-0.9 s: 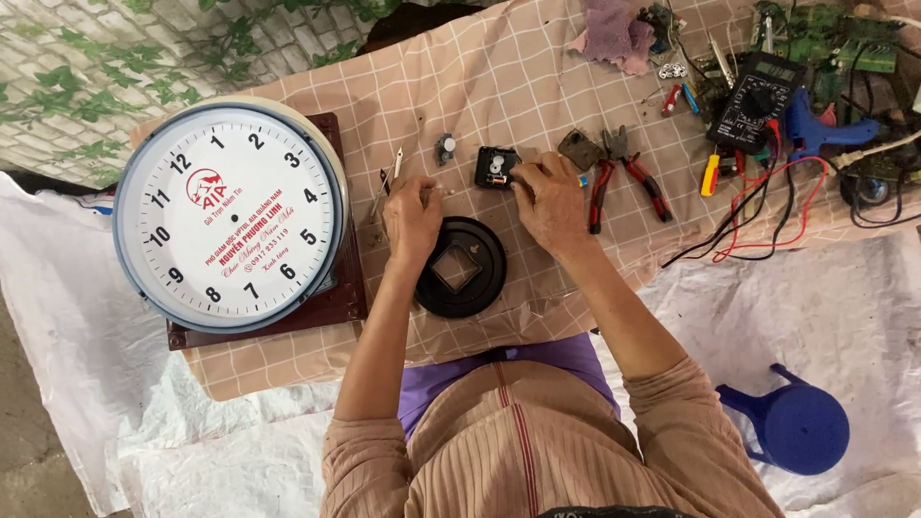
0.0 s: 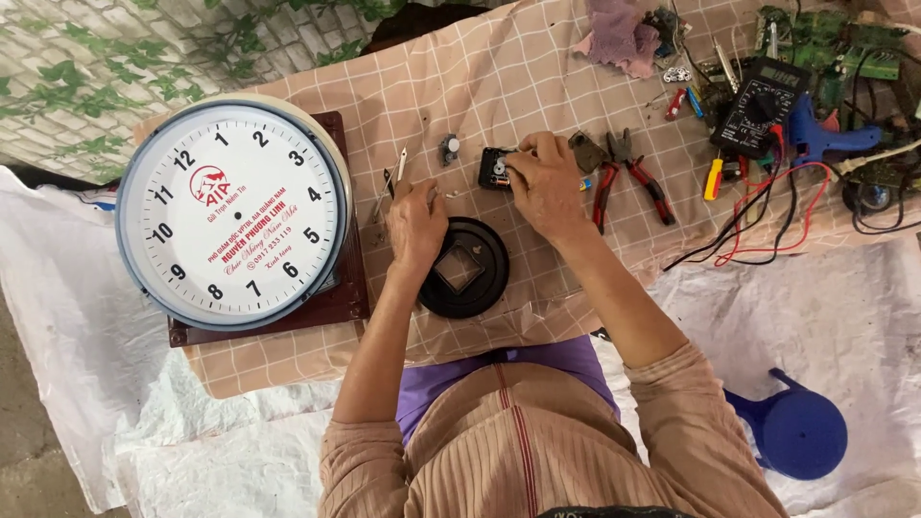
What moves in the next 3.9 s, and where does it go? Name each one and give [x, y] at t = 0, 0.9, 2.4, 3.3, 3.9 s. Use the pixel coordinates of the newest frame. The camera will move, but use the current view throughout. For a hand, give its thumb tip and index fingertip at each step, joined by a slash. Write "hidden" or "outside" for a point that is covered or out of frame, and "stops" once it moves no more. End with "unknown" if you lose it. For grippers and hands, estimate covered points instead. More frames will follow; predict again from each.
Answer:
left hand: [436, 194]/[432, 182] [490, 204]/[493, 180] [432, 201]/[427, 187] [488, 179]/[486, 164] [482, 187]/[487, 163]
right hand: [510, 170]/[510, 167] [504, 160]/[510, 163] [450, 178]/[453, 181] [520, 171]/[516, 168] [501, 161]/[501, 164]

